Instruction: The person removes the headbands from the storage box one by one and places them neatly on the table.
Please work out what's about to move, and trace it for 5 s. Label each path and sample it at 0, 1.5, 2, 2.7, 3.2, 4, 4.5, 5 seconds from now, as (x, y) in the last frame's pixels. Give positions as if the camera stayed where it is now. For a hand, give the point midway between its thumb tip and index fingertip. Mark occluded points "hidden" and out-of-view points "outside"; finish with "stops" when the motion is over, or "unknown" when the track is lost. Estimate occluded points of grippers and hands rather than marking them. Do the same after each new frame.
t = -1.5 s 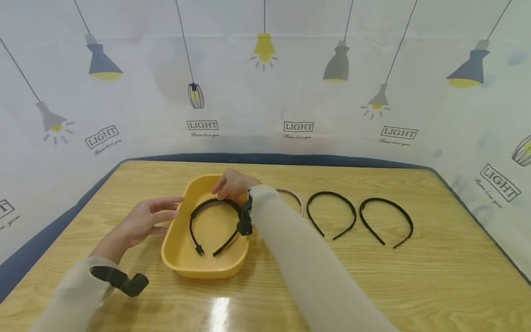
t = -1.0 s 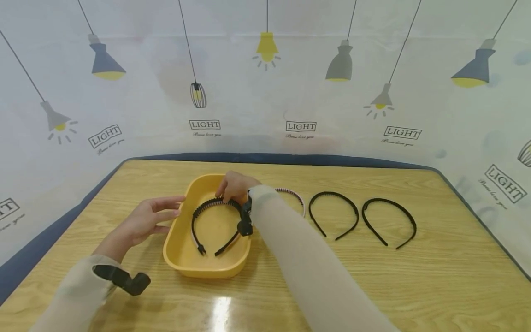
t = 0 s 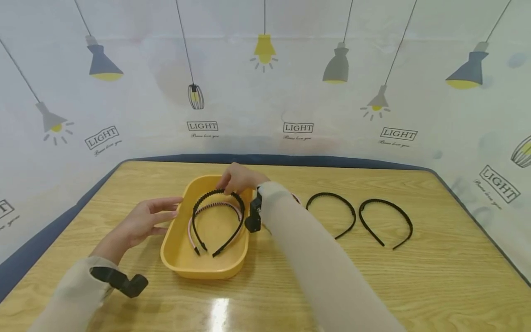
black toothed headband: (217, 191) (243, 167) (264, 169) (286, 194) (285, 214) (283, 234) (281, 239) (280, 241)
right hand: (224, 189) (245, 167) (264, 170) (283, 194) (283, 213) (281, 232) (279, 236) (278, 238)

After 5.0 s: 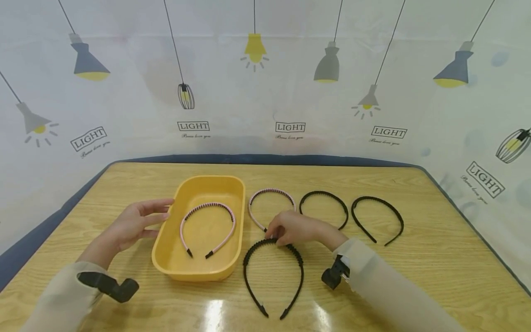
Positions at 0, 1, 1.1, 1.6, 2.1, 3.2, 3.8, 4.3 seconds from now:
right hand: (271, 238) (260, 226) (257, 222) (236, 208) (219, 202) (196, 190) (195, 189) (204, 188)

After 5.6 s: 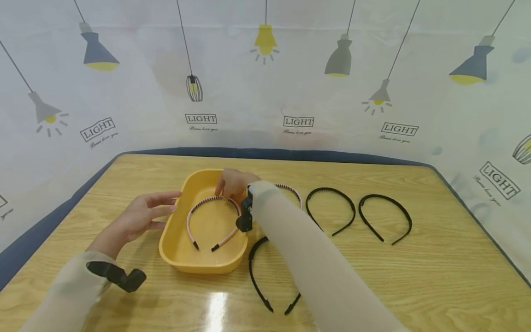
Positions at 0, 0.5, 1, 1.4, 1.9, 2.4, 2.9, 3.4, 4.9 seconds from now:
pink headband with black tips: (214, 198) (214, 198) (214, 194) (209, 186) (217, 173) (241, 168) (274, 172) (297, 183) (343, 226)
right hand: (223, 195) (222, 195) (221, 191) (215, 186) (220, 173) (242, 167) (270, 171) (291, 182) (332, 221)

